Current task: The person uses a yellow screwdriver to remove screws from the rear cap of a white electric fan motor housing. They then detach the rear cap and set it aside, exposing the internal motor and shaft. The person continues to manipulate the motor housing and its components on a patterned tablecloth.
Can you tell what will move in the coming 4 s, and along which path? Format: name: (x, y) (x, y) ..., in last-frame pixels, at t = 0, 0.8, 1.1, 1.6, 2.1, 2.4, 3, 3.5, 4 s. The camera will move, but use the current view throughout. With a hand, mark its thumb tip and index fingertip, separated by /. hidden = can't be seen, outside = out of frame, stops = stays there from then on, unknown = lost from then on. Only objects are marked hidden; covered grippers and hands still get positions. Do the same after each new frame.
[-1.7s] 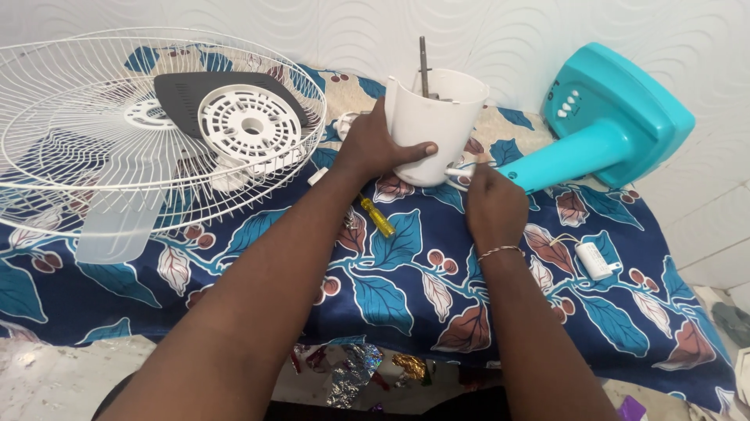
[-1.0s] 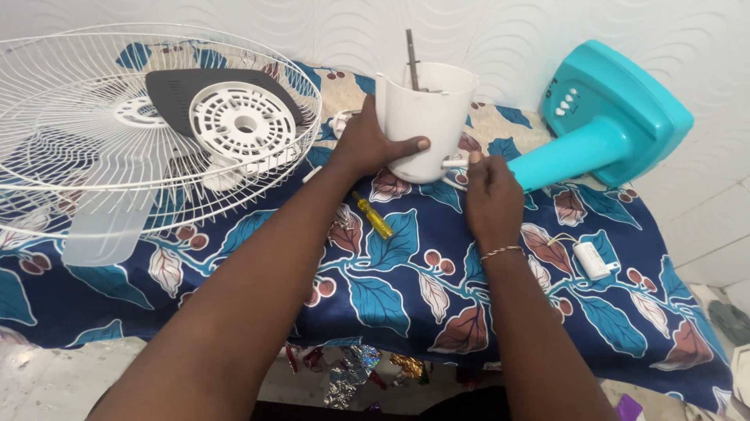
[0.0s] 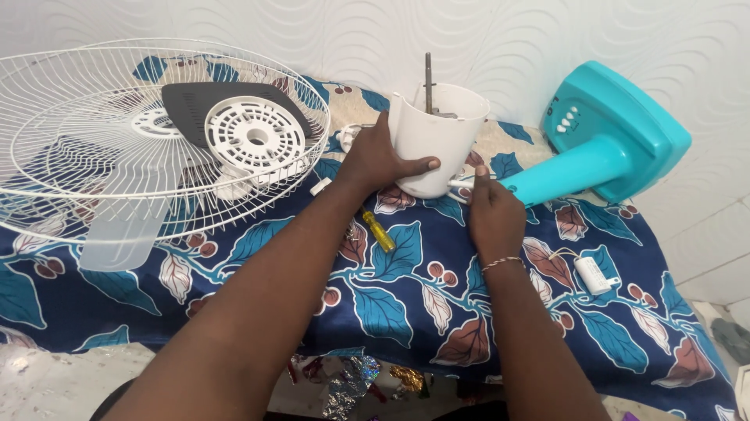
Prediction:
left hand: (435, 167)/(395, 118) (434, 164)/(399, 115) (435, 166)/(399, 117) (436, 168)/(396, 121) (438, 165)/(395, 123) (438, 163)/(388, 119) (452, 194)/(473, 166) (441, 186)/(458, 173) (444, 181)/(456, 176)
right hand: (479, 168)/(471, 198) (495, 169)/(488, 189) (489, 169)/(486, 185) (481, 170)/(482, 186) (485, 171)/(475, 193) (486, 168)/(469, 191) (488, 173)/(466, 191) (476, 173)/(468, 195) (467, 178)/(470, 172)

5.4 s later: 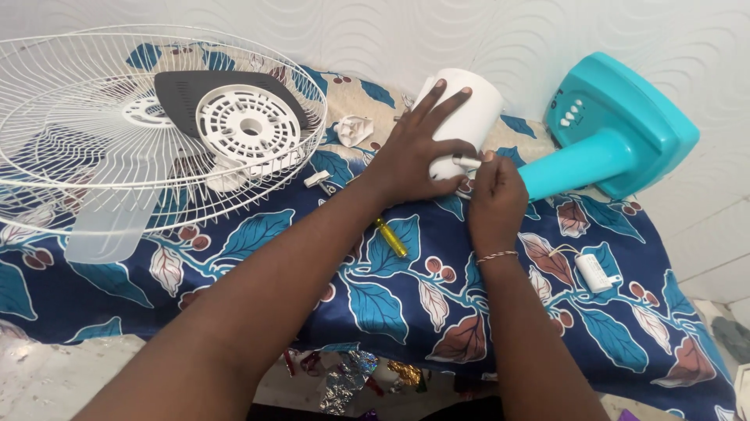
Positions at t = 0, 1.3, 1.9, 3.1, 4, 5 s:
white fan motor housing: (458, 124) (468, 141) (470, 145) stops
left hand: (455, 181)/(468, 159) (482, 149)/(480, 106) (480, 156)/(476, 111) stops
right hand: (488, 157)/(479, 171) (506, 160)/(514, 157) (503, 173)/(510, 157) (515, 151)/(507, 174) (522, 168)/(524, 156) (520, 145)/(513, 164)

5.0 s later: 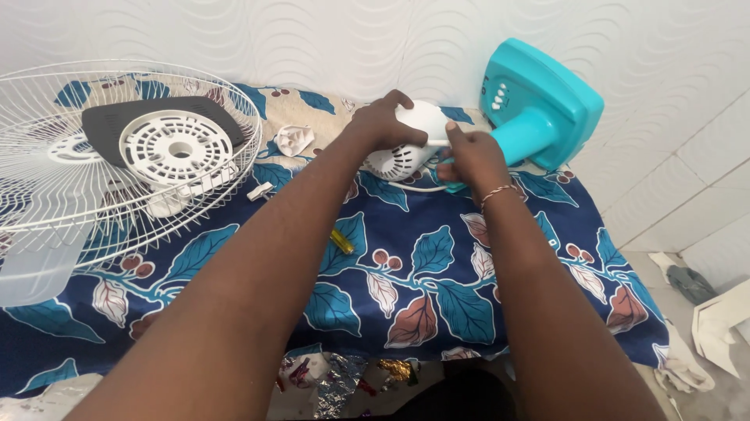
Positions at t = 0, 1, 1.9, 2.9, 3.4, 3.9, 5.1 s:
left hand: (420, 144)/(406, 106) (419, 144)/(406, 106) (418, 145)/(405, 107) (416, 147)/(402, 108) (417, 147)/(403, 107) (414, 146)/(401, 108) (424, 128)/(378, 104)
right hand: (453, 129)/(451, 148) (448, 133)/(443, 136) (448, 136)/(444, 141) (445, 140)/(445, 147) (451, 136)/(448, 148) (439, 151)/(439, 139) (449, 139)/(447, 131)

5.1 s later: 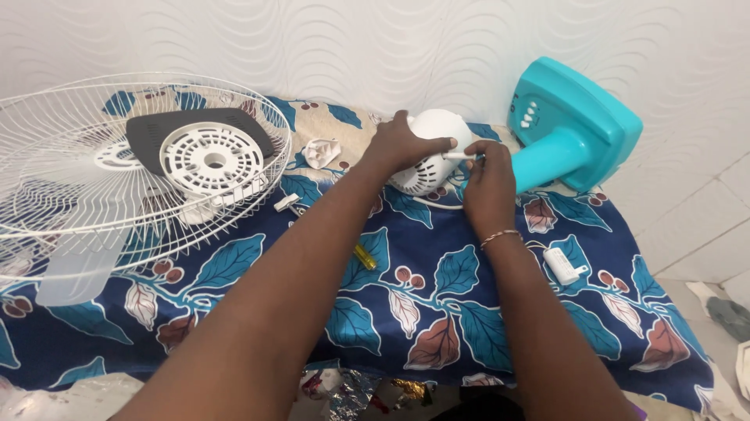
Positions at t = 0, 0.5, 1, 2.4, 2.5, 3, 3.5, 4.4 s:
left hand: (450, 148)/(404, 123) (442, 140)/(424, 132) (439, 142)/(407, 136) (440, 150)/(445, 154) (443, 156)/(445, 159) (446, 176)/(424, 128) (436, 167)/(439, 153) (433, 159)/(429, 135)
right hand: (475, 160)/(473, 152) (472, 165)/(468, 153) (460, 156)/(463, 151) (477, 159)/(473, 186) (480, 160)/(476, 186) (480, 156)/(478, 183) (464, 162)/(470, 173) (456, 167)/(465, 165)

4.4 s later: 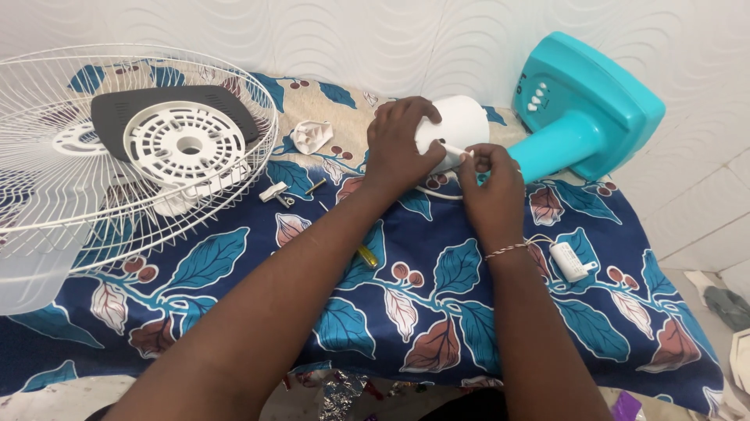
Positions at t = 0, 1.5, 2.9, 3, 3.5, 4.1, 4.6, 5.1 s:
right hand: (463, 158)/(472, 156) (461, 158)/(469, 161) (459, 167)/(460, 164) (459, 167)/(461, 165) (447, 155)/(461, 148) (459, 167)/(463, 164) (456, 151)/(467, 159) (457, 166)/(468, 146)

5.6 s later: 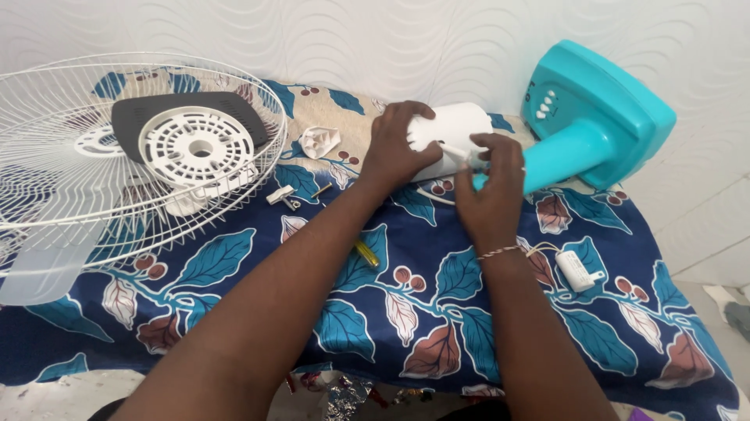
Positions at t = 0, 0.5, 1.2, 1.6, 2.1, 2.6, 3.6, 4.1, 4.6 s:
right hand: (466, 171)/(475, 150) (465, 166)/(463, 154) (455, 153)/(472, 146) (460, 163)/(462, 159) (460, 145)/(467, 162) (457, 158)/(465, 144) (457, 144)/(466, 151) (456, 153)/(455, 147) (467, 159)/(461, 148)

